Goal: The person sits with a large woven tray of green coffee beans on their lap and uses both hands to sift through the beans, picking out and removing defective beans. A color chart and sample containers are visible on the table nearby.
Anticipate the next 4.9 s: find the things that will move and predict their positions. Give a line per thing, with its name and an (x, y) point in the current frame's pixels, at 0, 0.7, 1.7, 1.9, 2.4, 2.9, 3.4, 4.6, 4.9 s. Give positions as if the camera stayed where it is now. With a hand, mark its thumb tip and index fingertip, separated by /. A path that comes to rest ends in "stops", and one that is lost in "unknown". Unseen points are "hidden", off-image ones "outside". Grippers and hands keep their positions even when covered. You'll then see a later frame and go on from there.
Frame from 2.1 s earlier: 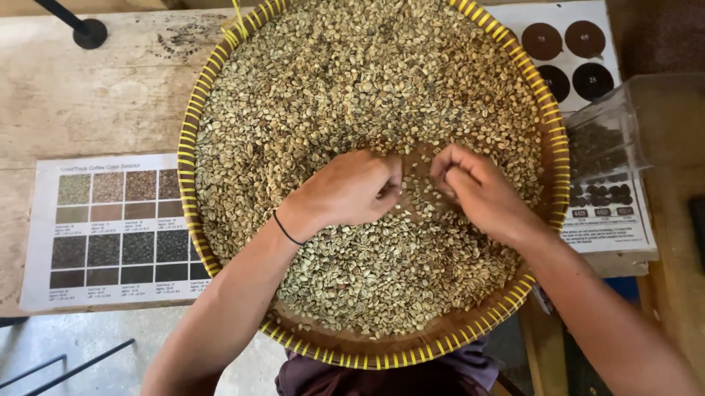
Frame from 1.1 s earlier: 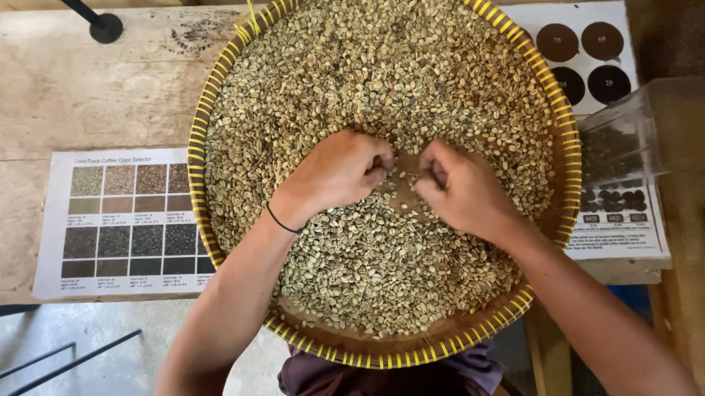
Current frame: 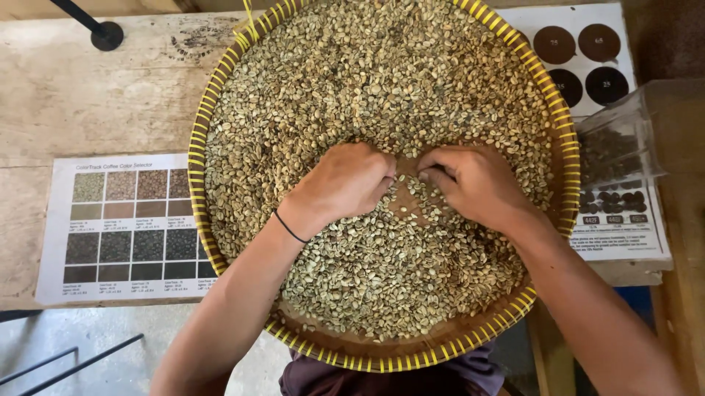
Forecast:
left hand: (383, 185)/(387, 184) (381, 130)/(387, 143) (357, 166)/(361, 160) (361, 168)/(362, 163) (352, 167)/(352, 169) (353, 167)/(354, 162) (354, 163)/(356, 165) (350, 172)/(361, 165) (356, 170)/(363, 163)
right hand: (429, 171)/(419, 169) (400, 186)/(390, 184) (425, 157)/(410, 157) (403, 132)/(389, 150) (378, 163)/(366, 157) (371, 172)/(365, 169) (373, 164)/(368, 160) (393, 170)/(386, 167) (406, 153)/(400, 141)

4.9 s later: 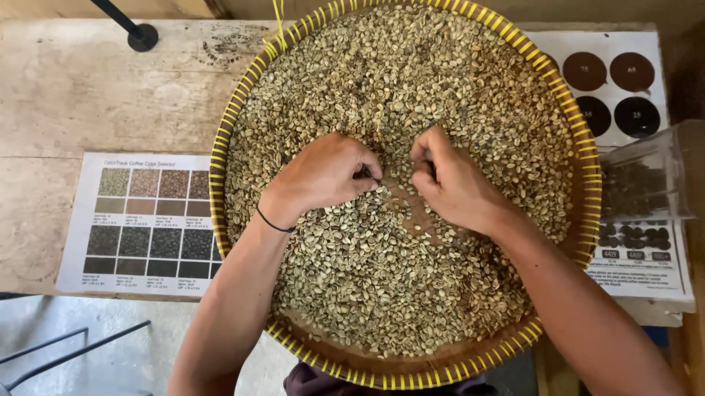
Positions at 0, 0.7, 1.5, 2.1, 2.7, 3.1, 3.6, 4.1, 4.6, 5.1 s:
left hand: (375, 189)/(381, 182) (368, 193)/(369, 191) (367, 132)/(379, 135) (353, 167)/(361, 167) (360, 176)/(365, 172) (348, 115)/(362, 128) (356, 131)/(368, 138) (370, 164)/(373, 156) (369, 136)/(374, 148) (357, 126)/(366, 133)
right hand: (425, 174)/(420, 162) (404, 193)/(396, 188) (387, 199)/(373, 191) (401, 181)/(394, 175) (422, 152)/(412, 143) (389, 166)/(381, 162) (386, 167)/(378, 161) (398, 170)/(392, 164) (427, 130)/(427, 148) (401, 167)/(384, 165)

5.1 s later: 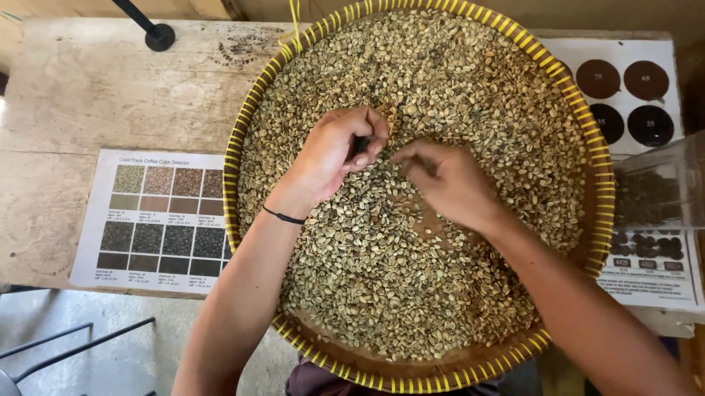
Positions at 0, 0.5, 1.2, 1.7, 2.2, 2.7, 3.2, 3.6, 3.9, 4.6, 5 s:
left hand: (373, 129)/(382, 136) (364, 136)/(380, 149) (378, 170)/(385, 166) (376, 172)/(379, 170) (362, 117)/(368, 134) (368, 151)/(381, 149) (369, 178)/(376, 172) (369, 180)/(370, 179) (368, 182)/(369, 181) (369, 125)/(372, 140) (370, 132)/(378, 142)
right hand: (415, 170)/(398, 168) (406, 171)/(392, 161) (407, 174)/(395, 166) (401, 177)/(393, 173) (397, 187)/(389, 183) (435, 151)/(422, 150) (429, 169)/(408, 175) (410, 180)/(398, 173) (410, 180)/(400, 174) (395, 181)/(384, 175) (399, 183)/(392, 179)

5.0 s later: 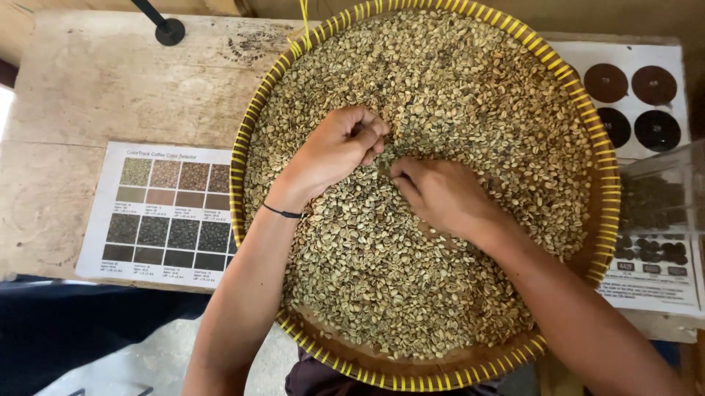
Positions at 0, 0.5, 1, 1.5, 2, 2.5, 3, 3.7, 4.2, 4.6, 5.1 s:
handful of dark defective coffee beans: hidden hidden (384, 161) (442, 163) (527, 180) (619, 198) outside hidden hidden hidden hidden
left hand: (377, 132)/(385, 142) (379, 168)/(384, 164) (393, 166)/(394, 163) (430, 113)/(460, 125) (532, 196)/(553, 135) (473, 185)/(464, 137) (456, 215)/(451, 158) (452, 201)/(455, 160) (476, 209)/(487, 197) (488, 196)/(485, 192) (474, 195)/(482, 184)
right hand: (404, 183)/(397, 179) (441, 148)/(439, 137) (452, 146)/(434, 147) (466, 142)/(453, 150) (489, 136)/(452, 143) (536, 198)/(562, 257) outside (629, 225)/(595, 219) (508, 193)/(507, 187) (498, 196)/(500, 187) (489, 197)/(499, 184)

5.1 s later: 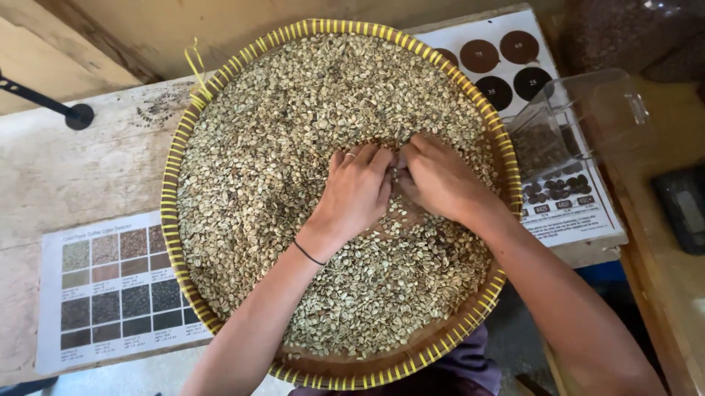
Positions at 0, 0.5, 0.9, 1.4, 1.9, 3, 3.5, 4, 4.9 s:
left hand: (383, 185)/(387, 174) (400, 186)/(402, 175) (404, 186)/(403, 181) (398, 188)/(390, 180) (388, 185)/(397, 182) (378, 162)/(398, 176) (390, 176)/(406, 183) (388, 172)/(404, 184) (406, 181)/(411, 179)
right hand: (404, 182)/(410, 169) (416, 157)/(416, 155) (427, 159)/(419, 157) (435, 178)/(431, 176) (426, 182)/(422, 173) (428, 211)/(425, 205) (426, 214)/(430, 202) (416, 174)/(407, 174) (425, 151)/(423, 145)

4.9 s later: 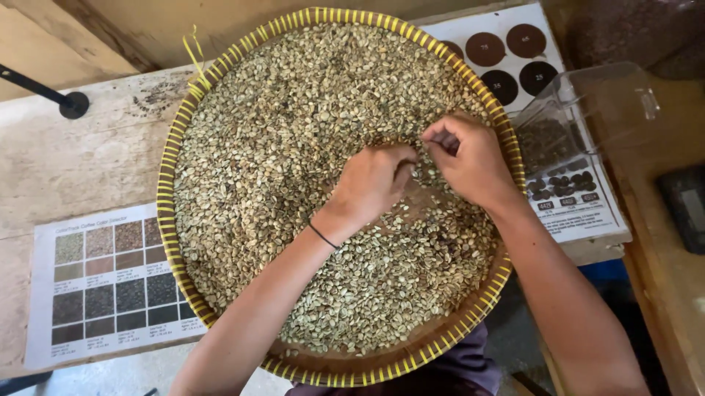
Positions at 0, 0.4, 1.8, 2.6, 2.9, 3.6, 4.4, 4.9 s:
left hand: (409, 175)/(414, 173) (409, 175)/(409, 173) (415, 165)/(427, 166) (430, 236)/(432, 228) (424, 231)/(431, 224) (407, 154)/(438, 193) (322, 125)/(331, 162) (321, 155)/(323, 167)
right hand: (428, 145)/(426, 138) (443, 162)/(438, 159) (422, 196)/(411, 194) (443, 217)/(446, 212) (440, 216)/(448, 205) (421, 192)/(415, 195) (387, 214)/(364, 213) (402, 140)/(393, 133)

